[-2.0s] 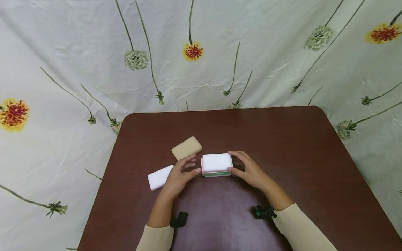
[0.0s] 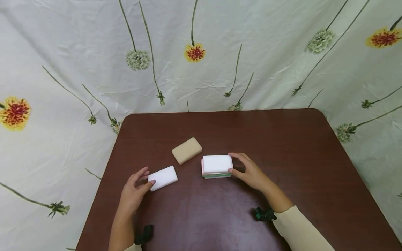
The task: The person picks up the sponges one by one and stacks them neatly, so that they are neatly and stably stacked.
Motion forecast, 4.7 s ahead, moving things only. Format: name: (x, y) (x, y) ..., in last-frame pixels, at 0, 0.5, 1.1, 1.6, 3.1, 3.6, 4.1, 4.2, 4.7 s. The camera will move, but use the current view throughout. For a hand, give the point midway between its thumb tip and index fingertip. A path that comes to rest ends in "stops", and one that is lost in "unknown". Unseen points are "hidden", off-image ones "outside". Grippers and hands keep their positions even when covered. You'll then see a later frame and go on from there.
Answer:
white sponge: (163, 178) (163, 178) (163, 178) (164, 178) (163, 171) (170, 165) (181, 159) (184, 159) (199, 158)
left hand: (144, 172) (141, 178) (144, 182) (145, 182) (144, 175) (151, 169) (162, 164) (165, 163) (180, 162)

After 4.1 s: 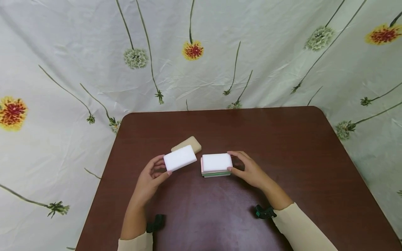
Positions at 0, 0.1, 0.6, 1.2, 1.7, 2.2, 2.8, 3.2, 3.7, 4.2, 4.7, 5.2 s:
white sponge: (180, 158) (183, 158) (198, 157) (212, 159) (216, 159) stops
left hand: (161, 163) (164, 163) (179, 161) (193, 161) (197, 161) (197, 161) (197, 161) (196, 160) (183, 154) (174, 152) (170, 153) (169, 153)

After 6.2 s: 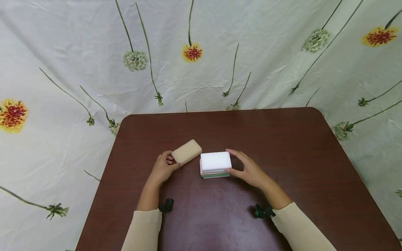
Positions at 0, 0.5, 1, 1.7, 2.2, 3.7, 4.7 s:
beige sponge: (187, 152) (185, 152) (185, 149) (197, 148) (208, 154) (217, 158) (216, 159)
left hand: (170, 158) (168, 157) (168, 155) (176, 154) (188, 157) (195, 159) (195, 160)

